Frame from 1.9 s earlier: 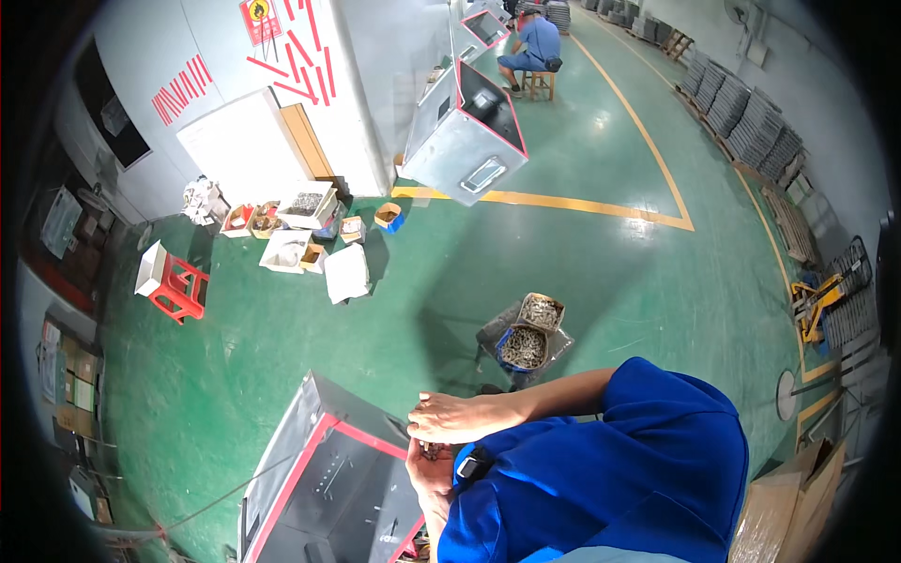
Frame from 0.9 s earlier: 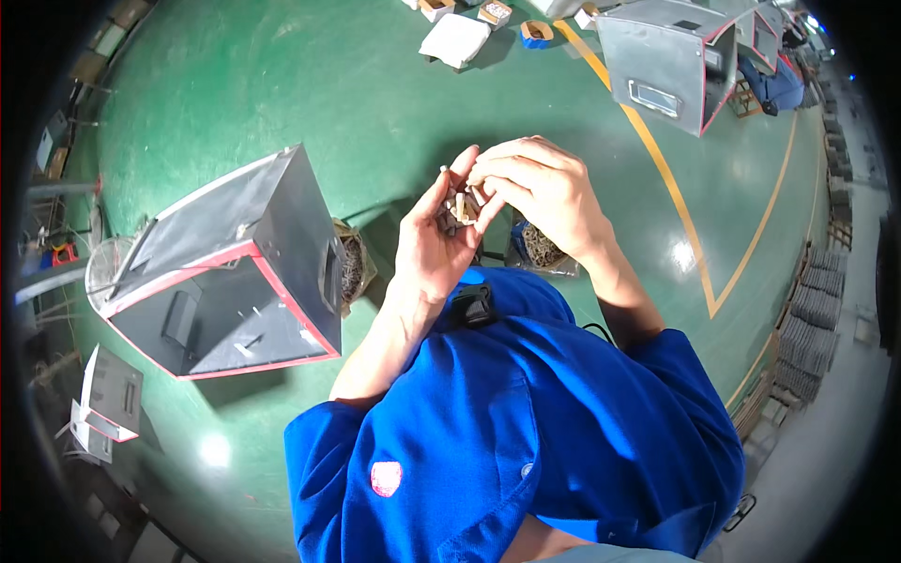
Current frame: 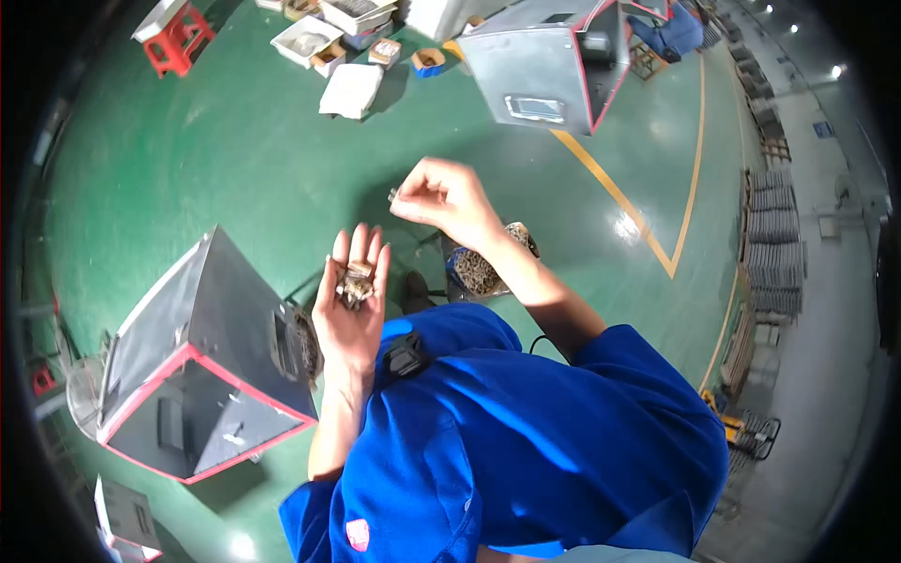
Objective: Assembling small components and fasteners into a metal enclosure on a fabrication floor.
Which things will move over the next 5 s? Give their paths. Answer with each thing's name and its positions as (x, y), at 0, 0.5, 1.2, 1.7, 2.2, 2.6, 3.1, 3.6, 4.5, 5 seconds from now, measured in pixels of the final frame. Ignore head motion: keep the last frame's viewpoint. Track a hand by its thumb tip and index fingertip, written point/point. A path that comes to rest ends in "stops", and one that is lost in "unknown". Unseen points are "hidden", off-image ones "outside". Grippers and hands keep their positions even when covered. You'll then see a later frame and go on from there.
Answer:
handful of small fasteners: (355, 284) (360, 300) (360, 297) (356, 301) (372, 287) (374, 313) (349, 370) (329, 420) hidden hidden
small fastener: (393, 196) (529, 52) hidden hidden hidden hidden hidden hidden hidden hidden
left hand: (325, 263)/(345, 232) (337, 279)/(348, 254) (333, 280)/(347, 255) (333, 283)/(344, 257) (348, 275)/(357, 254) (352, 292)/(369, 293) (322, 345)/(345, 350) (301, 413)/(302, 408) (304, 555)/(293, 545) outside
right hand: (407, 199)/(412, 194) (532, 52)/(533, 55) (536, 50)/(533, 54) (538, 52)/(531, 52) (515, 66)/(511, 70) (444, 97)/(444, 105) (329, 337)/(328, 336) (324, 427)/(310, 431) (313, 558)/(306, 557) outside

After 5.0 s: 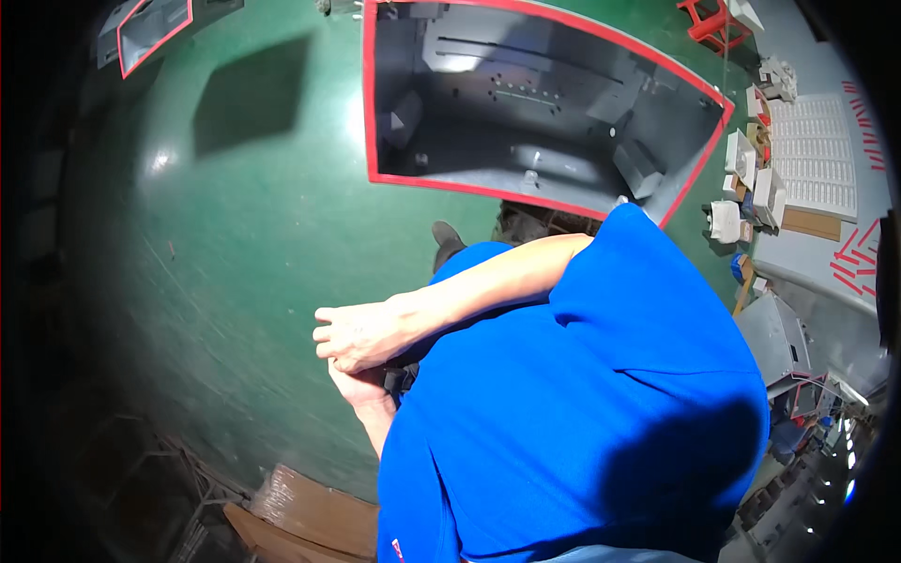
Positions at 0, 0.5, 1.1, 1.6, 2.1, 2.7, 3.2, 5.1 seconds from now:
small fastener: hidden hidden (152, 126) (131, 80) (143, 48) (180, 24) (195, 41) (175, 42)
left hand: (326, 344)/(338, 322) (303, 271)/(290, 267) (53, 198)/(51, 198) unknown
right hand: (340, 360)/(339, 350) (264, 296)/(257, 288) (150, 117)/(154, 116) (130, 73)/(134, 73) (142, 46)/(144, 46) (180, 22)/(182, 23) (195, 40)/(197, 38) (174, 41)/(181, 41)

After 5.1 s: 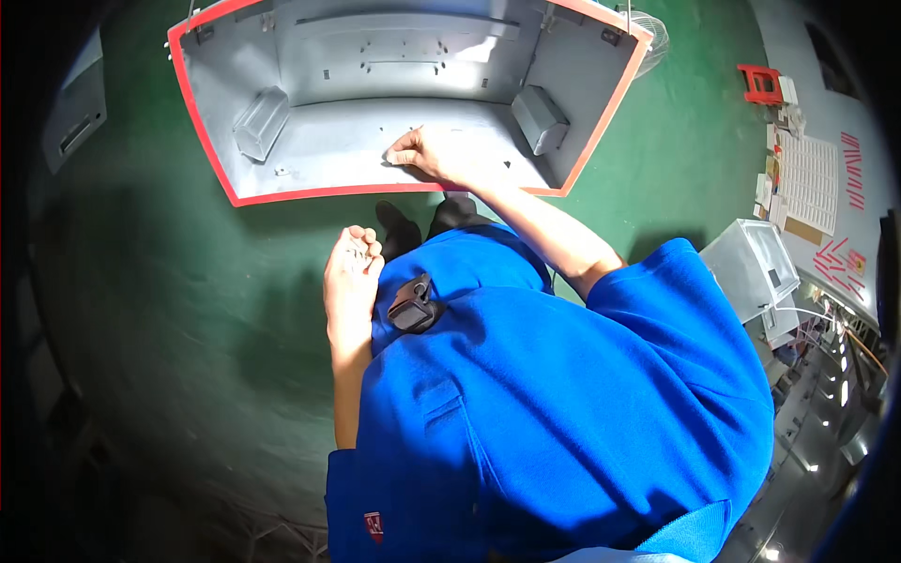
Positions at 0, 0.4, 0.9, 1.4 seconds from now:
handful of small fasteners: (358, 256) (352, 251) (373, 262) (407, 283)
left hand: (347, 231)/(358, 234) (341, 225)/(356, 228) (362, 236)/(375, 240) (394, 262)/(409, 264)
right hand: (394, 162)/(396, 155) (504, 150)/(511, 140) (524, 154)/(524, 149) (510, 148)/(519, 141)

